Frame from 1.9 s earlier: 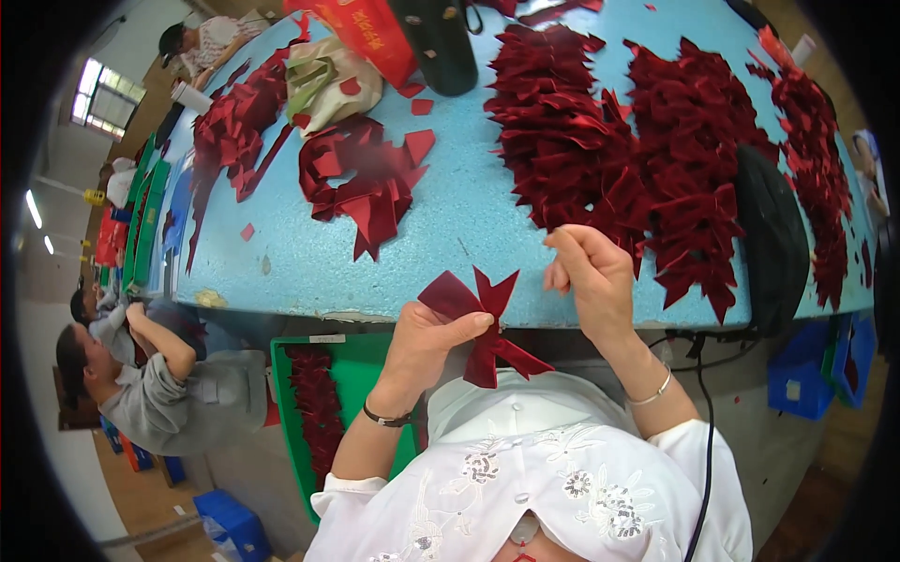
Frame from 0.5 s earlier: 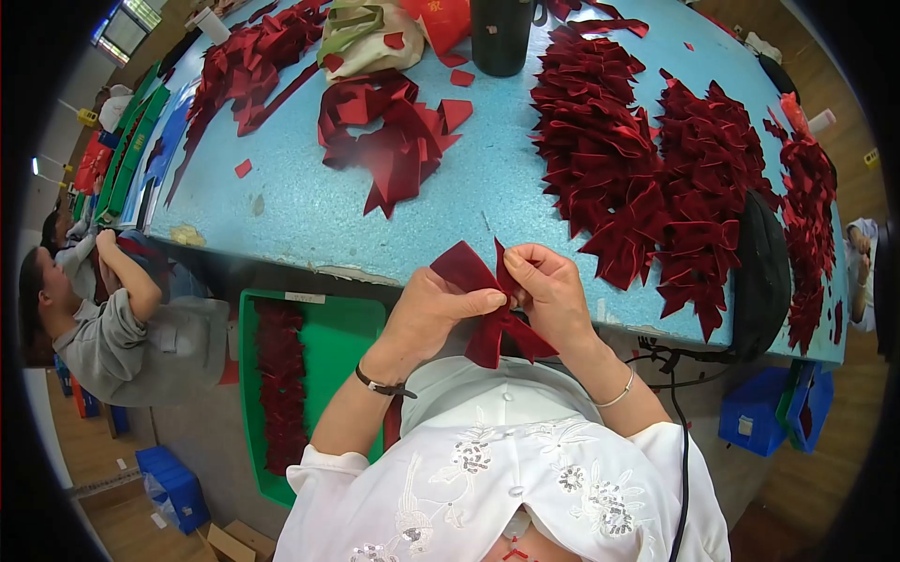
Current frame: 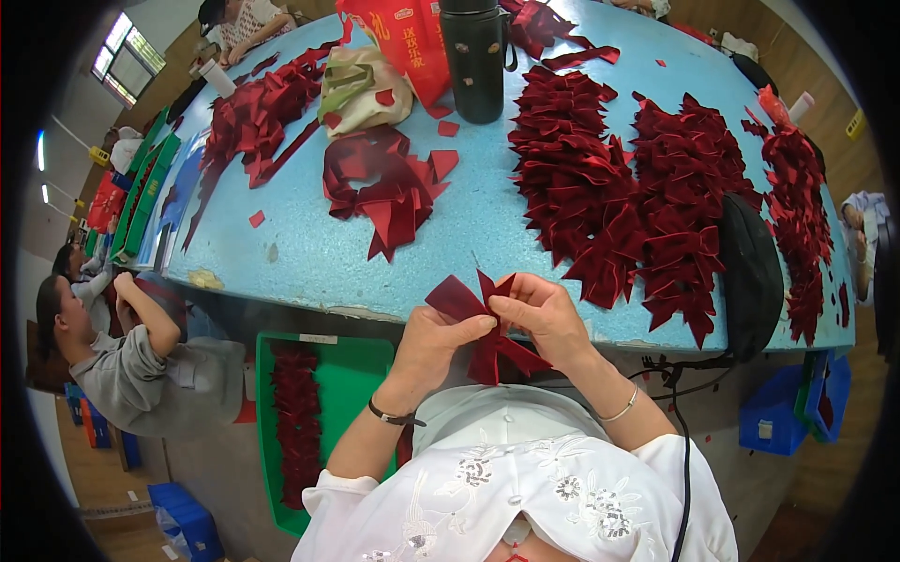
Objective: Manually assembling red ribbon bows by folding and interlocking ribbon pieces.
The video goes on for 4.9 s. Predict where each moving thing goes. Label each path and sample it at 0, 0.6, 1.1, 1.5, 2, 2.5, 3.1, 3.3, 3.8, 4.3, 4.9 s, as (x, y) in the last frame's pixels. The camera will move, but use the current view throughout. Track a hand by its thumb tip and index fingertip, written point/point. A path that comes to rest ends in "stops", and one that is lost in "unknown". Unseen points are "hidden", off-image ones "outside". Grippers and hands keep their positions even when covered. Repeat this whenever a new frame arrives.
dark red velvet ribbon bow: (491, 326) (465, 320) (471, 324) (470, 327) (478, 326) (471, 321) (463, 330) (454, 330) (424, 339) stops
left hand: (488, 317)/(490, 310) (467, 313)/(461, 312) (472, 319)/(470, 309) (476, 322)/(470, 325) (481, 323)/(479, 313) (475, 316)/(470, 314) (462, 330)/(463, 312) (457, 326)/(454, 318) (433, 326)/(428, 330) (432, 322)/(430, 326) (430, 316)/(429, 322)
right hand: (498, 293)/(493, 290) (532, 236)/(524, 233) (472, 301)/(475, 288) (476, 303)/(483, 299) (487, 297)/(486, 290) (481, 265)/(480, 267) (466, 306)/(462, 300) (469, 287)/(468, 287) (448, 347)/(426, 313) (448, 371)/(427, 305) (435, 378)/(421, 309)

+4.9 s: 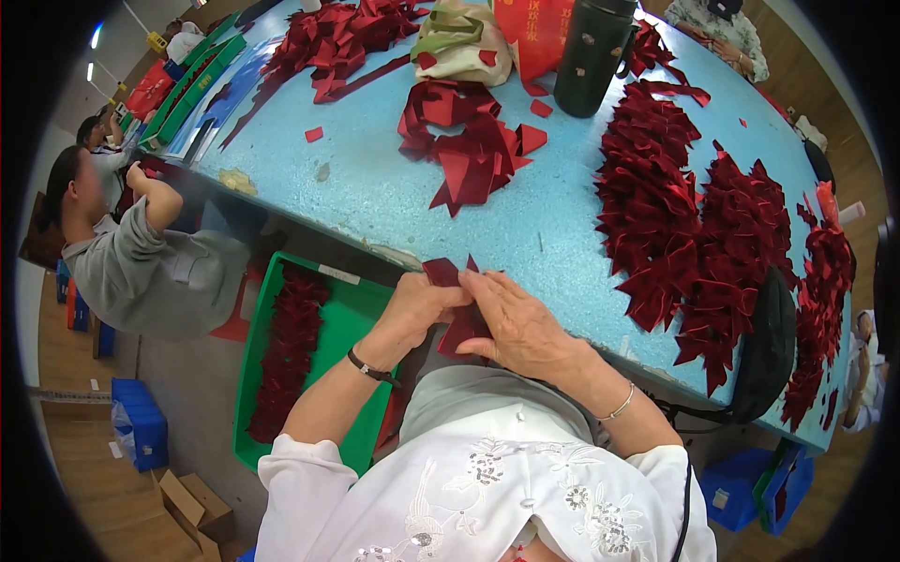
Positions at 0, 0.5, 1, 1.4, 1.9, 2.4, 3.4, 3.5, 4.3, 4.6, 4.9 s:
dark red velvet ribbon bow: (460, 305) (430, 284) (398, 254) (408, 252) (406, 245) (462, 247) (479, 248) (486, 246) (509, 251) stops
left hand: (473, 286)/(470, 291) (427, 270)/(430, 273) (393, 244)/(400, 240) (401, 239)/(407, 240) (403, 242)/(404, 235) (454, 245)/(449, 234) (473, 242)/(475, 241) (480, 242)/(485, 242) (502, 250)/(498, 247) stops
right hand: (461, 349)/(471, 275) (542, 287)/(550, 245) (534, 284)/(530, 270) (534, 277)/(526, 273) (526, 286)/(519, 281) (494, 282)/(487, 272) (522, 275)/(515, 279) (518, 278)/(515, 275) (542, 273)/(530, 281) (534, 277)/(525, 293) (551, 272)/(536, 294)

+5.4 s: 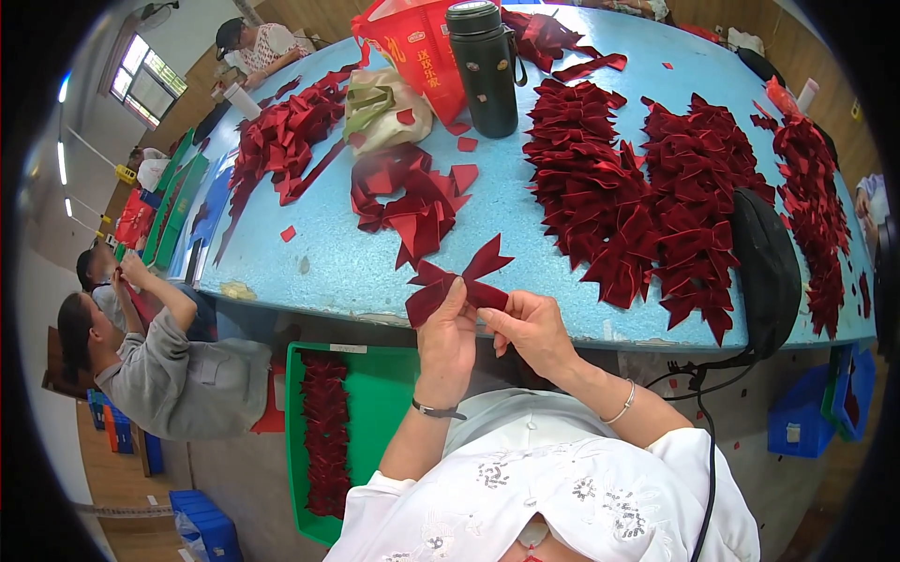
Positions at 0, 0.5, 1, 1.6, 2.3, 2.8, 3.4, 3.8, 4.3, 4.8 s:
dark red velvet ribbon bow: (460, 282) (434, 279) (445, 286) (485, 296) (494, 293) (496, 291) (496, 291) (498, 293) (497, 299) (496, 289)
left hand: (454, 281)/(463, 283) (432, 274)/(432, 273) (438, 294)/(447, 287) (503, 353)/(518, 363) (507, 363)/(512, 300) (506, 369)/(519, 305) (494, 330)/(510, 290) (495, 348)/(517, 302) (498, 357)/(518, 313) (497, 359)/(514, 294)
right hand: (482, 310)/(490, 322) (490, 337)/(500, 351) (512, 313)/(516, 330) (551, 281)/(553, 298) (546, 316)/(556, 320) (517, 345)/(527, 342) (545, 304)/(543, 301) (536, 291)/(536, 297) (540, 302)/(543, 301) (549, 296)/(556, 307)

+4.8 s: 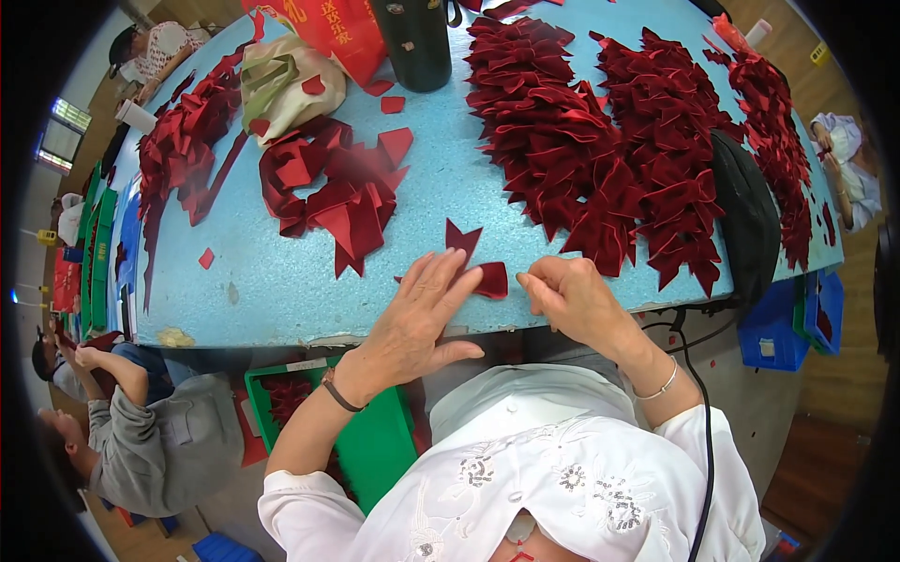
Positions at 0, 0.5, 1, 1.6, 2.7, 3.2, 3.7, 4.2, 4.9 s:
left hand: (480, 356)/(486, 281) (486, 333)/(484, 275) (495, 355)/(488, 286) (497, 355)/(487, 275) (482, 335)/(474, 268) (473, 327)/(468, 269) (474, 329)/(467, 269) (416, 306)/(402, 268) (443, 337)/(443, 321)
right hand: (526, 275)/(534, 284) (507, 268)/(521, 264) (507, 265)/(514, 264) (499, 259)/(521, 263) (515, 300)/(509, 276) (485, 321)/(482, 280) (482, 324)/(478, 275) (507, 302)/(502, 268) (509, 292)/(494, 279)

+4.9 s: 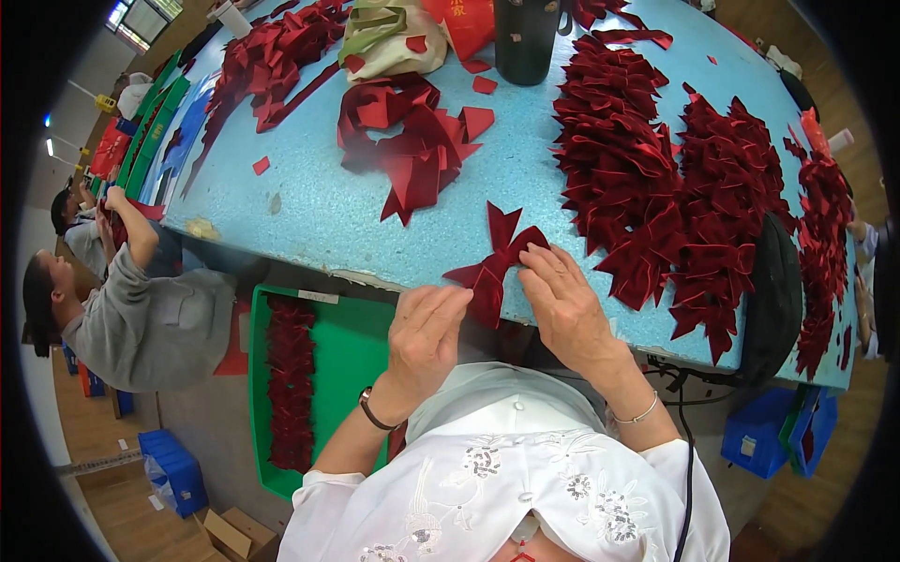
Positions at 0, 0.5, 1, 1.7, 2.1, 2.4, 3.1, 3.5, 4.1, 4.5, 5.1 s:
dark red velvet ribbon bow: (498, 261) (498, 261) (509, 256) (499, 246) (494, 251) (516, 249) (509, 254) (508, 261) stops
left hand: (460, 307)/(465, 292) (471, 284)/(473, 265) (481, 277)/(493, 258) (480, 271)/(497, 250) (480, 274)/(493, 262) (501, 275)/(514, 257) (504, 294)/(519, 262) (518, 315)/(523, 277) (525, 321)/(536, 300) (523, 309)/(540, 297) (529, 311)/(543, 296)
right hand: (534, 288)/(525, 271) (535, 290)/(530, 274) (511, 284)/(510, 263) (489, 275)/(492, 247) (499, 275)/(501, 258) (534, 278)/(531, 238) (539, 275)/(524, 254) (552, 264)/(540, 246) (550, 273)/(542, 248) (557, 278)/(544, 250) (560, 276)/(542, 251)

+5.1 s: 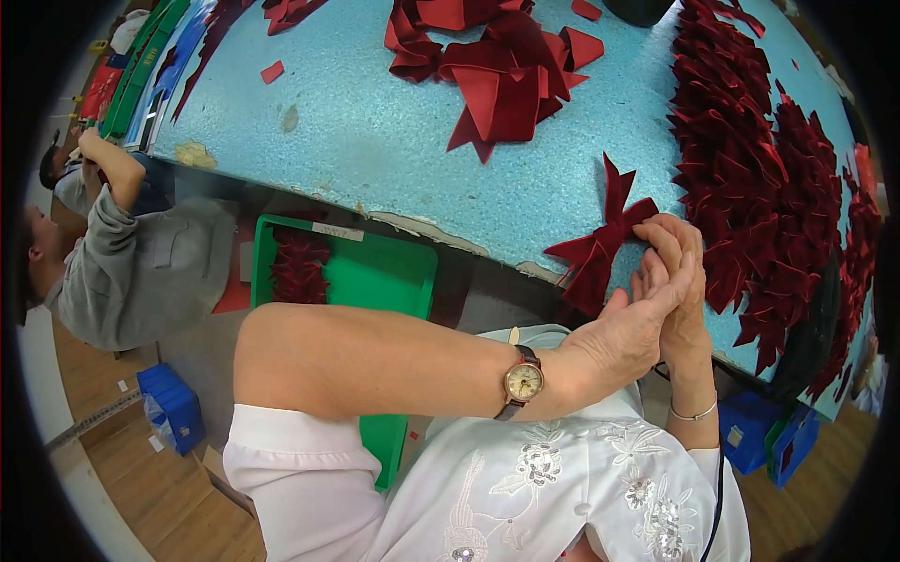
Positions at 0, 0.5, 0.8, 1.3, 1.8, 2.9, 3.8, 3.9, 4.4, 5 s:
dark red velvet ribbon bow: (609, 236) (609, 236) (609, 236) (609, 236) (599, 227) (679, 296) (627, 206) (608, 195) (523, 142) (653, 214)
left hand: (617, 293)/(632, 277) (613, 307)/(621, 280) (615, 318)/(619, 289) (555, 264)/(586, 248) (583, 215)/(565, 206) (682, 279)/(678, 245) (594, 212)/(596, 200) (565, 196)/(569, 188) (473, 127)/(462, 147) (635, 181)/(620, 188)
right hand: (652, 257)/(643, 227) (638, 259)/(642, 226) (643, 259)/(645, 232) (693, 275)/(694, 255) (645, 259)/(638, 237) (688, 293)/(684, 284) (633, 219)/(642, 166) (607, 202)/(612, 151) (510, 160)/(515, 121) (651, 219)/(654, 206)

